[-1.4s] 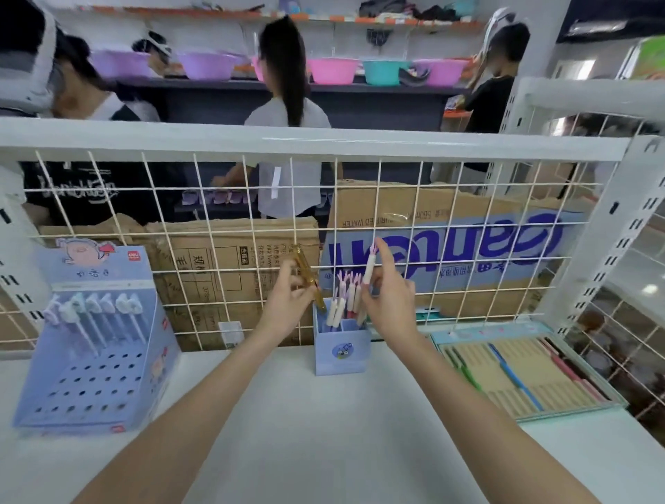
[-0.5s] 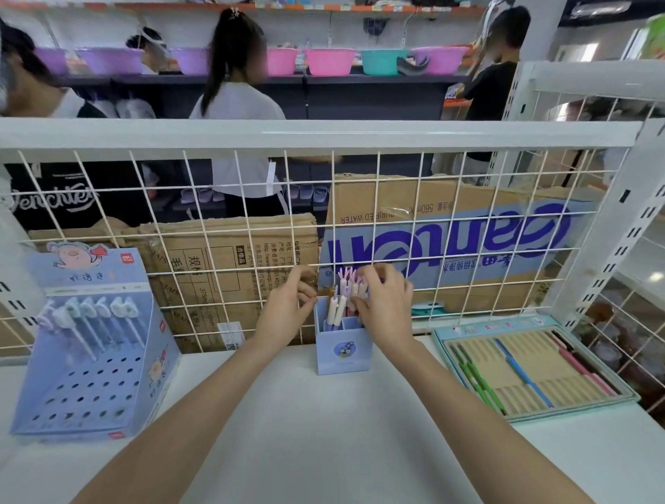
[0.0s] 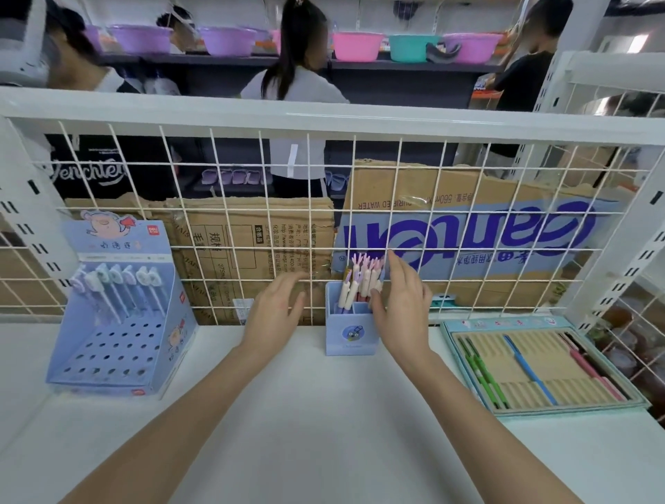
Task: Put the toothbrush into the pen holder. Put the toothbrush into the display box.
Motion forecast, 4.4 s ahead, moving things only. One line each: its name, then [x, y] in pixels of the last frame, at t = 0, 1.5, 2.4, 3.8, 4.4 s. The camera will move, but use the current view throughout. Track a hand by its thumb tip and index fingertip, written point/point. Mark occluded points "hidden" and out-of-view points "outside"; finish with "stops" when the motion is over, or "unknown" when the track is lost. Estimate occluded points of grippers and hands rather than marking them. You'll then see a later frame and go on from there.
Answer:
left hand: [300, 293]/[305, 275] outside outside outside outside
right hand: [377, 288]/[389, 251] outside outside outside outside

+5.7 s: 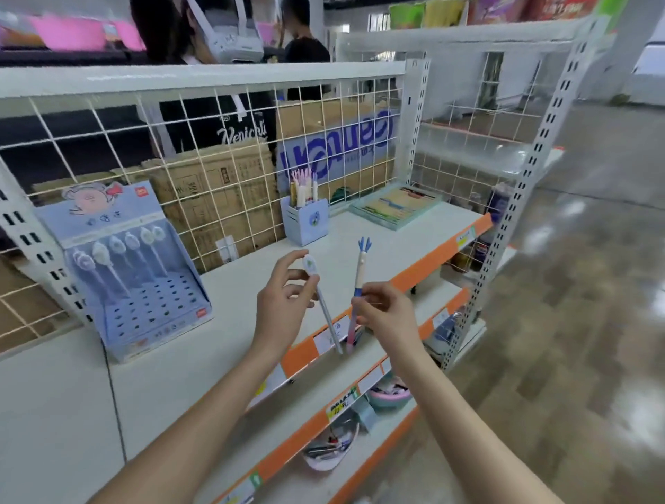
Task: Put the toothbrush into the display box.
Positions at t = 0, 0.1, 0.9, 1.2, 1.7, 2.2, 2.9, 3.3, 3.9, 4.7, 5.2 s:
pale blue oval-headed toothbrush-like pen: [322, 303] [334, 286] [291, 184] [293, 170] [288, 185] [266, 212] [138, 239] [116, 253] [109, 261] stops
white, blue and red pen with blue crown top: [357, 291] [361, 279] [338, 174] [332, 158] [315, 191] stops
left hand: [315, 276]/[309, 252] [326, 260]/[321, 239] [279, 175]/[270, 159] [276, 163]/[271, 144] [270, 175]/[260, 157] [246, 204]/[234, 187] [114, 237]/[89, 221] [100, 246]/[83, 227] [114, 250]/[96, 237] [120, 262]/[105, 243] [115, 260]/[86, 238]
right hand: [355, 300]/[357, 290] [359, 285]/[362, 273] [339, 175]/[340, 172] [330, 159]/[336, 154] [317, 195]/[315, 199] [301, 196]/[296, 191] [233, 256]/[216, 244] [198, 281]/[179, 267] [188, 279]/[172, 263] [191, 279]/[174, 263] [202, 273]/[185, 256]

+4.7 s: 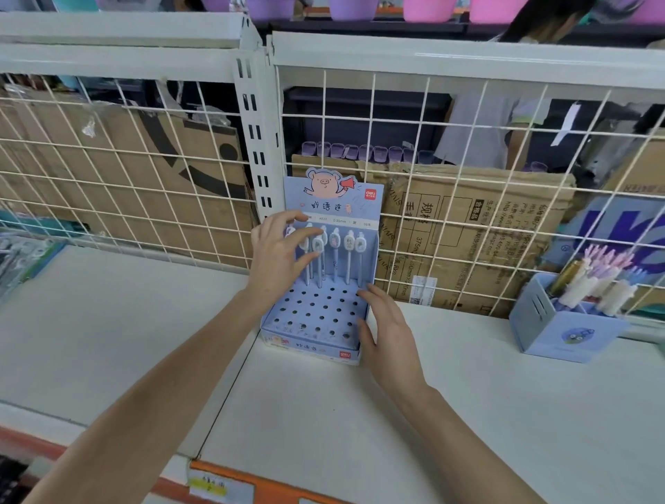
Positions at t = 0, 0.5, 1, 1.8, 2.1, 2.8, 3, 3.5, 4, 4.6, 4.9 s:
pale blue oval-headed toothbrush-like pen: [306, 257] [303, 260] [280, 270] hidden hidden hidden hidden hidden hidden hidden hidden
left hand: [318, 254]/[316, 231] [309, 256]/[300, 223] [273, 411]/[269, 378] outside outside outside outside outside outside outside outside
right hand: [360, 317]/[356, 288] [372, 324]/[367, 292] [341, 431]/[344, 373] outside outside outside outside outside outside outside outside

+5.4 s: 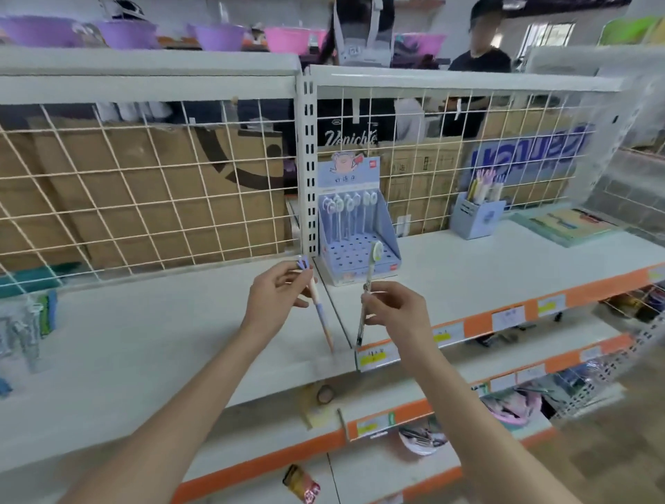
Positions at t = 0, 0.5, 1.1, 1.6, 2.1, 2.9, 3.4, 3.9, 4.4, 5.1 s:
white, blue and orange pen with purple crown top: [317, 304] [330, 261] [337, 233] [334, 233] [328, 231] [319, 236] [310, 237] [311, 235] [344, 234] [509, 198]
pale green oval-headed toothbrush-like pen: [367, 293] [367, 239] [366, 204] [361, 212] [358, 220] hidden hidden hidden [357, 216] [357, 216]
left hand: [307, 274]/[311, 270] [320, 232]/[322, 230] [324, 213]/[327, 209] [320, 215]/[323, 210] [316, 211]/[315, 207] [307, 214]/[310, 207] [298, 214]/[301, 209] [301, 214]/[303, 208] [331, 214]/[334, 212] [479, 198]/[473, 184]
right hand: [364, 296]/[363, 292] [366, 245]/[364, 243] [365, 210]/[364, 207] [361, 218]/[361, 217] [359, 230]/[360, 231] [334, 200]/[335, 192] [327, 208]/[325, 194] [330, 207]/[329, 202] [351, 238]/[350, 234] [505, 206]/[506, 194]

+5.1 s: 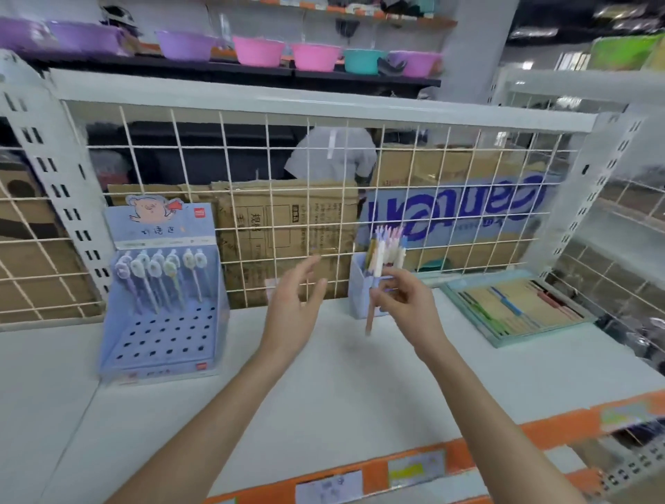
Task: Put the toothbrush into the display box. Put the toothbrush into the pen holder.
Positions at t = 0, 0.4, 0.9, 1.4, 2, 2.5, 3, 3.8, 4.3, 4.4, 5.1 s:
white, blue and orange pen with purple crown top: [376, 281] [432, 234] [423, 230] [402, 252] [398, 258] hidden hidden hidden hidden hidden hidden
left hand: [322, 279]/[320, 255] [389, 286]/[388, 256] [384, 322]/[384, 271] [380, 337]/[379, 278] [370, 335]/[376, 282] [152, 373]/[162, 350] outside outside outside outside outside
right hand: [372, 291]/[374, 274] [427, 240]/[435, 223] [417, 237]/[425, 223] [393, 262]/[396, 259] [403, 251]/[406, 247] [220, 373]/[217, 333] outside outside outside outside outside

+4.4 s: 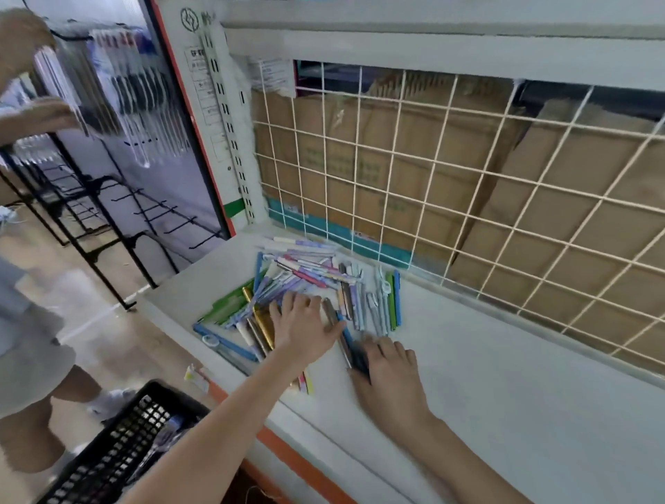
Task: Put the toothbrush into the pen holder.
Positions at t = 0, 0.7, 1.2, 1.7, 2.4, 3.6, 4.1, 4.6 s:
silver metallic pen: [338, 330] [338, 330] [326, 342] [340, 333] outside hidden hidden hidden
solid blue pen: [349, 340] [362, 346] [373, 346] [416, 365] outside hidden hidden hidden
left hand: [344, 317]/[319, 294] [343, 330]/[337, 304] [340, 323]/[340, 303] [351, 312]/[353, 294] outside unknown
right hand: [349, 389]/[359, 357] [377, 377]/[373, 358] [394, 369]/[388, 358] [444, 361]/[455, 343] outside unknown

